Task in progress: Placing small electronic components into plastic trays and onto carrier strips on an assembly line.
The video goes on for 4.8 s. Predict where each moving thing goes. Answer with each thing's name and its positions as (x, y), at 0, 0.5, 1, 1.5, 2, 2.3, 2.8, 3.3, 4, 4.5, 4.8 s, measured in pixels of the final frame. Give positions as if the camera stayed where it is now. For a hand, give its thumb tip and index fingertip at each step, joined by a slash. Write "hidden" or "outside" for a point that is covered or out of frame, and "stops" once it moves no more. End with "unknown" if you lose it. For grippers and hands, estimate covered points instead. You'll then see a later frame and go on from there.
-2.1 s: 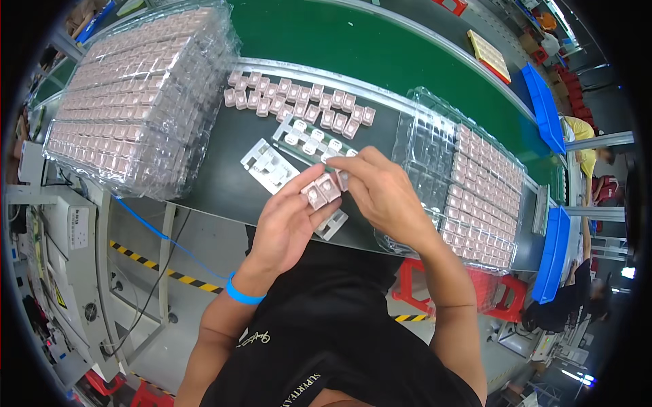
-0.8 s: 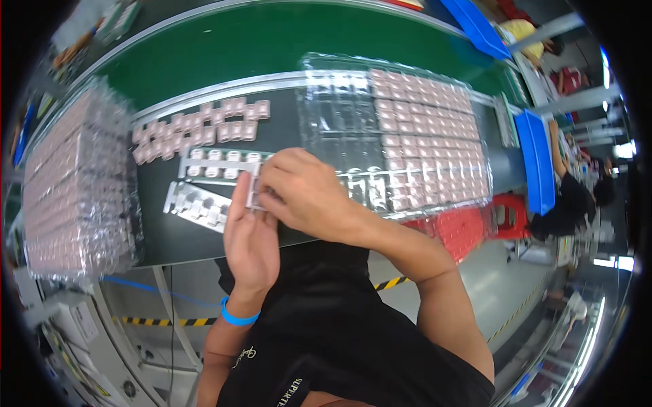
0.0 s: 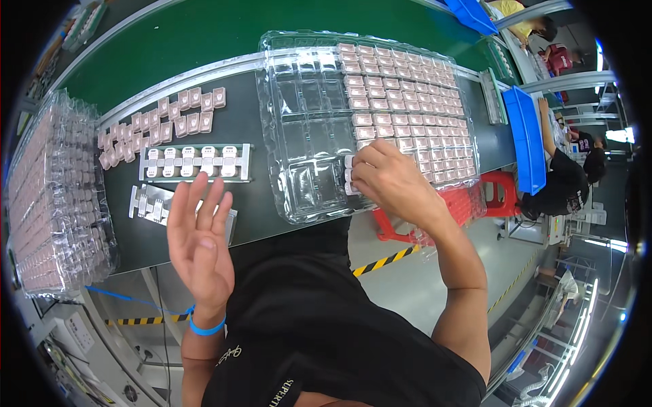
silver metal carrier strip: (179, 211) (179, 211) (179, 211) (179, 211) (179, 211) (179, 211) (179, 211) (178, 213) (477, 75) (474, 83) (488, 89)
small pink component: (210, 238) (210, 238) (210, 238) (208, 229) (201, 235) (222, 111) (223, 96) (232, 92) stops
left hand: (205, 235)/(181, 179) (168, 241)/(149, 195) (158, 240)/(150, 226) (222, 238)/(211, 230) (205, 244)/(192, 232) (176, 229)/(162, 211) (155, 233)/(146, 222) (138, 234)/(129, 224) (126, 229)/(114, 217) (129, 240)/(117, 229) (138, 226)/(130, 214)
right hand: (360, 183)/(361, 178) (354, 182)/(357, 178) (300, 195)/(293, 182) (230, 232)/(214, 217) (211, 247)/(191, 224) (224, 119)/(228, 100) (214, 94)/(228, 89) (200, 231)/(197, 214) (473, 88)/(481, 91) (478, 95)/(486, 97) (487, 93)/(499, 94)

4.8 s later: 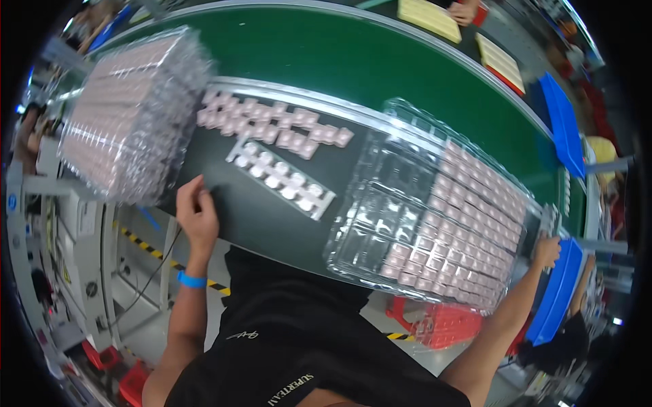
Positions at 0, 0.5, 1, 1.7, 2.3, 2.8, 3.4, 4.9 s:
silver metal carrier strip: (280, 177) (280, 177) (274, 191) (270, 199) (263, 202) stops
long green strip: (273, 190) (273, 190) (257, 194) (251, 203) (208, 203) (233, 173) (540, 191) (547, 235)
long green strip: (288, 166) (288, 166) (286, 190) (282, 191) (230, 177) (254, 170) (547, 199) (551, 237)
left hand: (198, 190)/(196, 176) (229, 176)/(225, 154) (255, 199)/(254, 194) (262, 209)/(257, 205) (218, 212)/(219, 202) (255, 186)/(254, 160) (205, 158)/(207, 137) (272, 249)/(267, 235)
right hand: (544, 231)/(555, 236) (319, 200)/(334, 163) (291, 212)/(299, 211) (295, 220)/(298, 210) (283, 218)/(272, 188) (296, 233)/(283, 208) (527, 219)/(536, 212) (290, 239)/(298, 227)

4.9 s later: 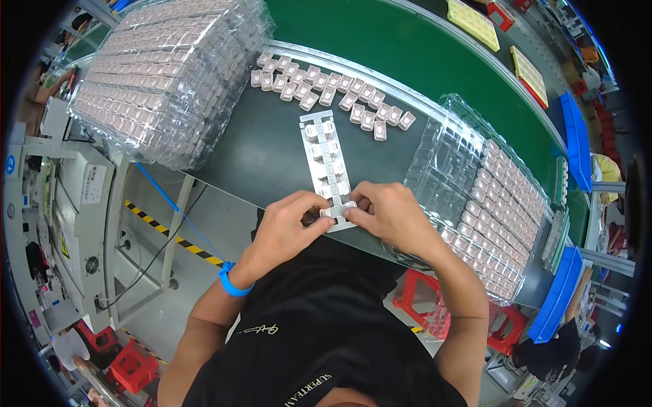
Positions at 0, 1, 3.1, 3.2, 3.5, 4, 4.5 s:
bunch of small pink components: (336, 212) (313, 203) (399, 223) (401, 224) (410, 222) (410, 209) (458, 206)
left hand: (330, 222)/(325, 207) (310, 199)/(319, 183) (374, 213)/(392, 200) (375, 213)/(394, 200) (385, 208)/(404, 199) (389, 221)/(399, 183) (371, 237)/(377, 172)
right hand: (351, 213)/(358, 202) (325, 202)/(320, 185) (455, 221)/(452, 214) (454, 220)/(451, 213) (440, 227)/(444, 220) (399, 217)/(406, 212) (461, 214)/(464, 212)

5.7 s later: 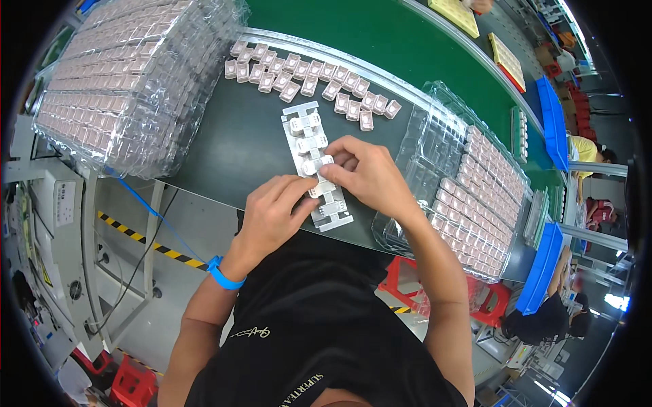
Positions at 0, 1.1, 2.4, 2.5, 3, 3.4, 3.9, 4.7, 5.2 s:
bunch of small pink components: (320, 183) (257, 183) (284, 185) (289, 183) (331, 183) (335, 190) (339, 182) (461, 161) (454, 161)
left hand: (312, 200)/(311, 183) (244, 192)/(263, 157) (266, 197)/(282, 154) (271, 197)/(286, 154) (313, 204)/(324, 157) (309, 203)/(325, 160) (310, 200)/(322, 156) (236, 168)/(238, 141) (242, 165)/(243, 145)
right hand: (327, 170)/(333, 156) (317, 174)/(314, 159) (309, 177)/(313, 168) (315, 176)/(319, 167) (338, 195)/(341, 186) (344, 183)/(346, 178) (340, 191)/(342, 182) (460, 166)/(464, 164) (457, 162)/(459, 156)

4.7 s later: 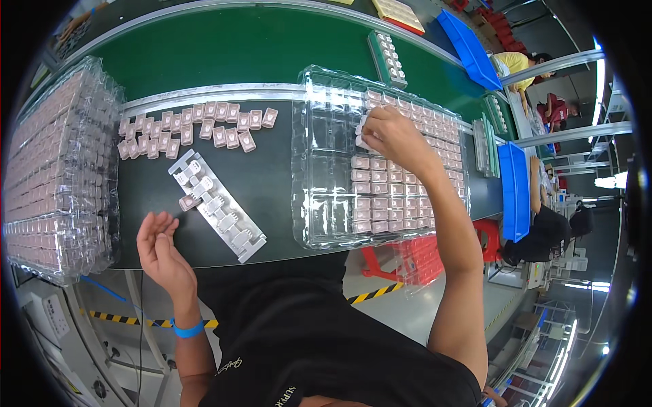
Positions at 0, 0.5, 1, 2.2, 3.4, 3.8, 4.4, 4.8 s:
bunch of small pink components: (188, 202) (188, 202) (181, 204) (173, 234) (173, 237) stops
left hand: (160, 234)/(151, 211) (164, 228)/(158, 211) (186, 212)/(180, 193) (172, 231)/(173, 215) (177, 228)/(181, 201) (179, 229)/(182, 200) (178, 225)/(184, 201) (176, 230)/(183, 201)
right hand: (368, 136)/(372, 132) (362, 135)/(362, 128) (218, 185)/(220, 169) (203, 172)/(205, 158) (187, 209)/(183, 203) (190, 211)/(183, 206) (192, 223)/(188, 215) (191, 226)/(192, 219)

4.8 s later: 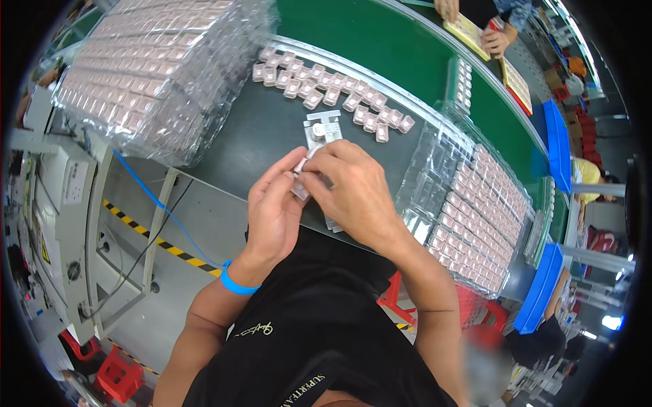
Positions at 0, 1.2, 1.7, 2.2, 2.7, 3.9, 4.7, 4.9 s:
bunch of small pink components: (302, 178) (430, 140) (464, 146) stops
small pink component: (318, 130) (318, 130) (318, 130) (318, 130) (318, 130) (339, 157) (335, 121) (335, 121)
left hand: (285, 172)/(301, 150) (296, 158)/(295, 118) (249, 157)/(247, 134) (254, 158)/(256, 135) (271, 159)/(275, 141) (314, 164)/(311, 142) (273, 154)/(278, 147) (259, 149)/(262, 139)
right hand: (307, 175)/(309, 170) (428, 153)/(432, 148) (464, 146)/(466, 146) (469, 146)/(469, 145) (470, 150)/(472, 146) (344, 171)/(343, 143) (310, 180)/(336, 159) (316, 176)/(336, 157)

